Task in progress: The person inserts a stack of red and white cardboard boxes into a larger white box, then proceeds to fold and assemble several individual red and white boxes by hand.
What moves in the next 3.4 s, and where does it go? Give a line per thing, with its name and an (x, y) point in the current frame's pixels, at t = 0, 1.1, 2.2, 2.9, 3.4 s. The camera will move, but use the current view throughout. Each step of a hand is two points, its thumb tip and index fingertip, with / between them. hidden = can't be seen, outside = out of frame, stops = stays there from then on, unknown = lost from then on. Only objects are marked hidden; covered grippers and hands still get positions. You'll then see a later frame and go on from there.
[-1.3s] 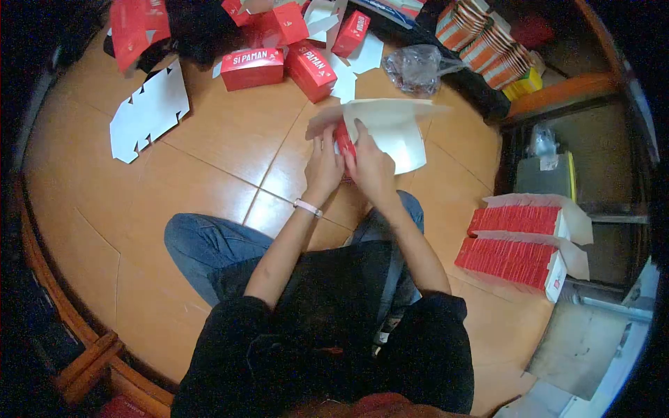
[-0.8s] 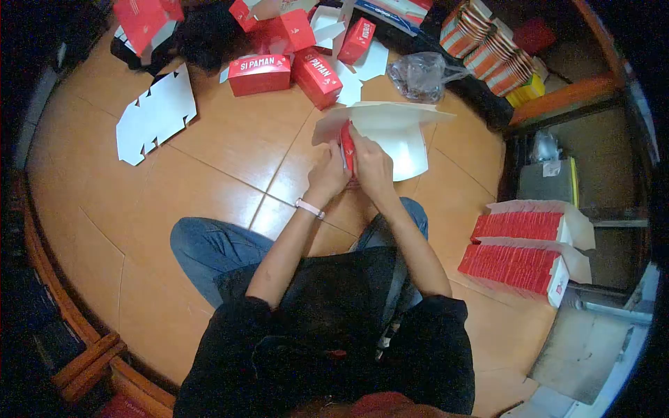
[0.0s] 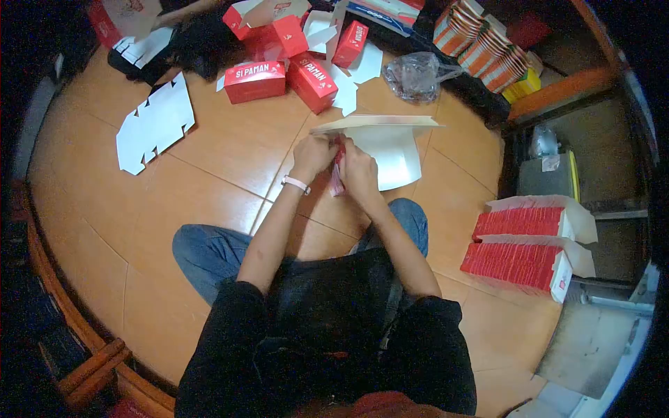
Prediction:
red and white Si Paman box: (255, 82) (255, 82) (259, 79) (295, 198) (416, 195)
left hand: (334, 147)/(327, 145) (336, 162)/(327, 139) (243, 81)/(238, 54) (276, 248)/(290, 241) (334, 188)/(327, 164)
right hand: (343, 156)/(344, 139) (407, 140)/(405, 129) (335, 236)/(334, 231) (362, 209)/(344, 192) (433, 183)/(435, 168)

